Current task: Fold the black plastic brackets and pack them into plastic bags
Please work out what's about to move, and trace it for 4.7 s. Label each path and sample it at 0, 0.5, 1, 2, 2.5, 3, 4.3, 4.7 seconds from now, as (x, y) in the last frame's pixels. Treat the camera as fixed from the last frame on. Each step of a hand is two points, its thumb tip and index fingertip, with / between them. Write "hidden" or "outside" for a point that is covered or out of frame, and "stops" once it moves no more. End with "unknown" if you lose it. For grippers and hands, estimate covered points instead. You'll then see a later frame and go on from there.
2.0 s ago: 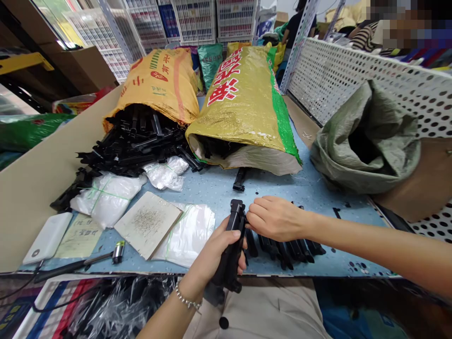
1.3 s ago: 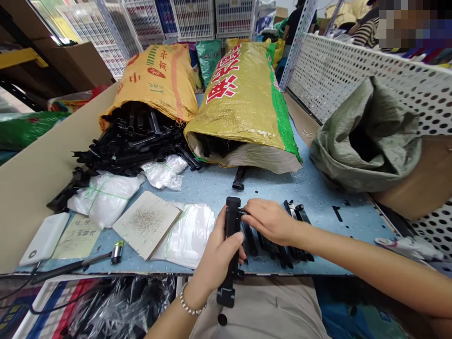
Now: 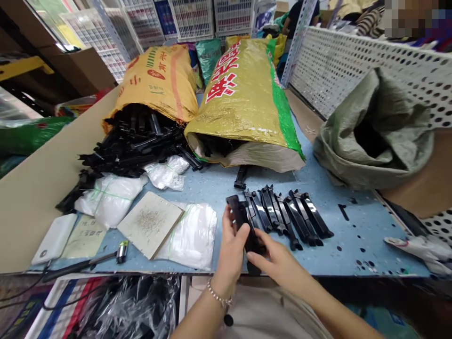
black plastic bracket: (244, 229) (233, 231) (225, 226) (207, 215) (199, 239) outside hidden hidden
black plastic bracket: (260, 213) (260, 213) (260, 213) (260, 213) (260, 213) (258, 213) (205, 204) (212, 209)
clear plastic bag: hidden (195, 236) (194, 235) (193, 238) (195, 234) (124, 331) hidden hidden
left hand: (237, 225)/(226, 210) (192, 235)/(194, 240) (191, 231)/(189, 238) (173, 235)/(184, 219) (201, 270)/(214, 243) outside/(124, 331) (193, 235)/(180, 236) (174, 239)/(185, 228)
right hand: (255, 253)/(251, 230) (239, 243)/(234, 243) (231, 237)/(226, 240) (216, 223)/(205, 232) (211, 242)/(207, 253) (255, 221)/(254, 214) (202, 216)/(204, 219) (209, 222)/(207, 225)

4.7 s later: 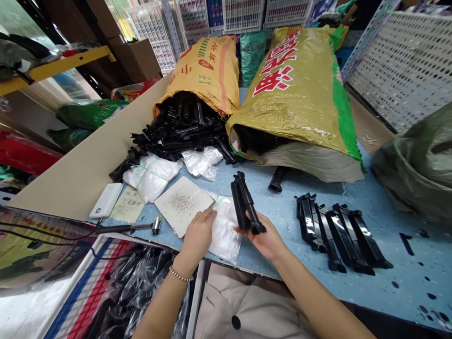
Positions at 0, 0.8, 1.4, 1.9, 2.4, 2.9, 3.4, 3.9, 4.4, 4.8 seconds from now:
black plastic bracket: (245, 203) (174, 270) hidden hidden hidden hidden hidden hidden hidden hidden
black plastic bracket: (309, 221) (309, 221) (298, 219) (277, 228) (256, 229) (247, 239) (249, 241) (259, 240) (252, 236) (236, 247)
clear plastic bag: (225, 229) (173, 259) hidden hidden hidden hidden hidden hidden hidden hidden
clear plastic bag: hidden hidden (228, 225) (229, 225) (226, 228) (226, 225) (225, 225) (226, 227) (226, 228) (223, 233)
left hand: (206, 224)/(218, 216) (175, 300)/(187, 273) (227, 227)/(229, 231) (223, 227)/(224, 232) (226, 227)/(216, 229) (220, 226)/(213, 226) (211, 223)/(211, 224) (222, 225)/(221, 223) (205, 226)/(214, 225) (212, 227)/(215, 204)
right hand: (247, 215)/(243, 218) (265, 253)/(253, 238) (305, 204)/(293, 203) (300, 216)/(278, 211) (264, 240)/(259, 247) (268, 258)/(252, 260) (263, 260)/(250, 262) (272, 252)/(263, 237) (275, 242)/(258, 228) (251, 259)/(249, 262)

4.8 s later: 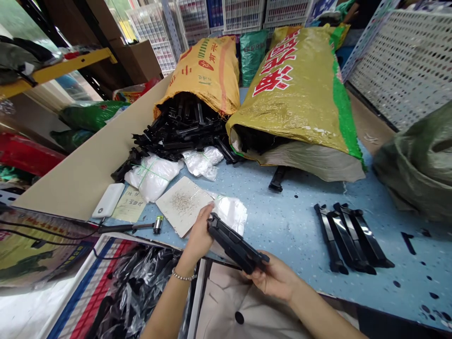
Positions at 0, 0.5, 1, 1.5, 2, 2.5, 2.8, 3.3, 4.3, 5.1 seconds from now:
black plastic bracket: (235, 246) (229, 243) (156, 274) hidden hidden hidden hidden hidden hidden hidden
black plastic bracket: (335, 239) (335, 239) (335, 239) (316, 239) (257, 208) (240, 224) (236, 235) (165, 290) hidden hidden
black plastic bracket: (364, 238) (364, 238) (364, 238) (364, 238) (364, 238) (364, 238) (364, 238) (364, 238) (248, 210) (235, 206)
clear plastic bag: (223, 233) (230, 232) (160, 270) hidden hidden hidden hidden hidden hidden hidden
clear plastic bag: hidden hidden hidden (228, 225) (227, 226) (223, 228) (227, 227) (167, 281) hidden hidden
left hand: (213, 227)/(216, 204) (240, 287)/(254, 262) (162, 273)/(164, 275) (227, 229)/(228, 228) (221, 220)/(214, 223) (200, 222)/(210, 209) (223, 251)/(240, 228) (174, 313)/(186, 288) (224, 222)/(215, 222) (205, 218)/(212, 218)
right hand: (251, 258)/(249, 262) (240, 268)/(234, 264) (318, 228)/(305, 222) (330, 249)/(326, 239) (257, 222)/(252, 223) (244, 236)/(240, 241) (240, 244)/(237, 254) (298, 242)/(285, 230) (248, 220)/(243, 220) (235, 214)/(233, 215)

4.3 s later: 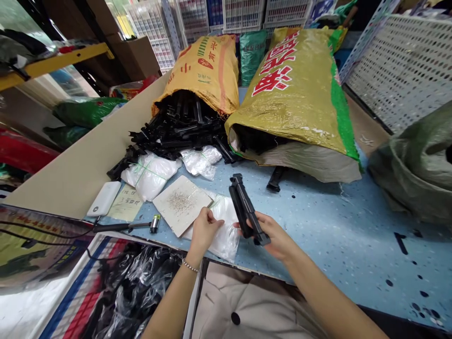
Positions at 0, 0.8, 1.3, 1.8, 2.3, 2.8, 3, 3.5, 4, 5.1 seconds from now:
black plastic bracket: (246, 209) (233, 205) (237, 229) (223, 233) (163, 293) hidden hidden hidden hidden hidden
black plastic bracket: (275, 179) (275, 179) (275, 179) (275, 179) (275, 179) (276, 176) (267, 198) (284, 242) (264, 221) (312, 253)
clear plastic bag: (223, 227) (219, 229) (219, 229) (220, 224) (163, 287) hidden hidden hidden hidden hidden
left hand: (221, 222)/(212, 221) (203, 217)/(209, 217) (200, 225)/(211, 206) (227, 273)/(242, 242) (192, 287)/(190, 289) (207, 277)/(203, 282) (242, 244)/(243, 238) (290, 223)/(282, 215) (264, 207)/(263, 200) (282, 205)/(276, 206)
right hand: (246, 219)/(241, 220) (232, 214)/(231, 215) (236, 236)/(231, 240) (228, 246)/(226, 249) (247, 242)/(240, 239) (274, 179)/(278, 175) (270, 211)/(266, 195) (294, 213)/(290, 219) (274, 220)/(277, 237) (286, 194)/(281, 190)

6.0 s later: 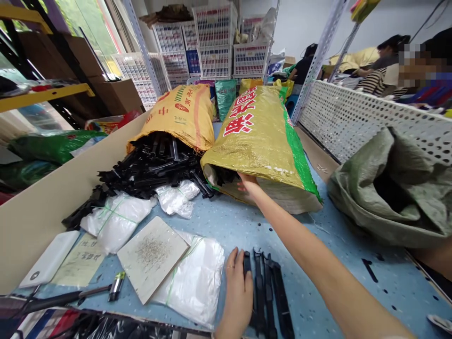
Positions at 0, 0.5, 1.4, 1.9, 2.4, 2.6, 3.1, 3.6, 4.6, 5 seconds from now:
black plastic bracket: (254, 291) (279, 310) stops
black plastic bracket: hidden (237, 228) (241, 279) (236, 293) (234, 289) (233, 286) (230, 271) (250, 287) (262, 307) (262, 307)
black plastic bracket: hidden hidden hidden hidden hidden hidden hidden hidden (244, 297) (235, 311)
left hand: (247, 272)/(242, 253) (226, 232)/(228, 221) (247, 261)/(232, 236) (241, 256)/(244, 247) (239, 257)/(240, 245) (238, 252)/(238, 244) (227, 239)/(232, 246) (246, 264)/(240, 247) (249, 272)/(231, 241) (241, 269)/(245, 266)
right hand: (235, 174)/(233, 175) (254, 244)/(243, 256) (251, 239)/(255, 257) (251, 259)/(259, 258) (247, 259)/(256, 260) (249, 244)/(248, 266) (238, 314)/(246, 305) (210, 179)/(217, 187) (247, 239)/(248, 263) (251, 264)/(253, 265)

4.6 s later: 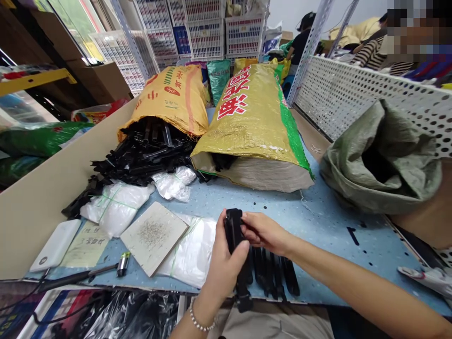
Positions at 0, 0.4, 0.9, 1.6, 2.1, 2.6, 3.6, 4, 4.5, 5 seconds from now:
black plastic bracket: (238, 258) (230, 270) (228, 274) (231, 280) (228, 270) (231, 264) (247, 252) (244, 247) stops
black plastic bracket: hidden hidden hidden hidden hidden hidden hidden (224, 174) (232, 257) (233, 253)
left hand: (244, 241)/(228, 217) (236, 238)/(240, 237) (235, 241)/(238, 234) (239, 247)/(238, 234) (234, 239)/(237, 234) (228, 243)/(224, 224) (246, 249)/(239, 231) (215, 221)/(217, 213) (235, 234)/(238, 227) (233, 235)/(234, 228)
right hand: (242, 213)/(243, 235) (245, 235)/(248, 236) (243, 234)/(246, 237) (241, 236)/(245, 241) (241, 226)/(244, 237) (244, 282)/(247, 306) (220, 164)/(226, 163) (233, 185)/(233, 194) (240, 227)/(242, 222) (246, 299)/(252, 288)

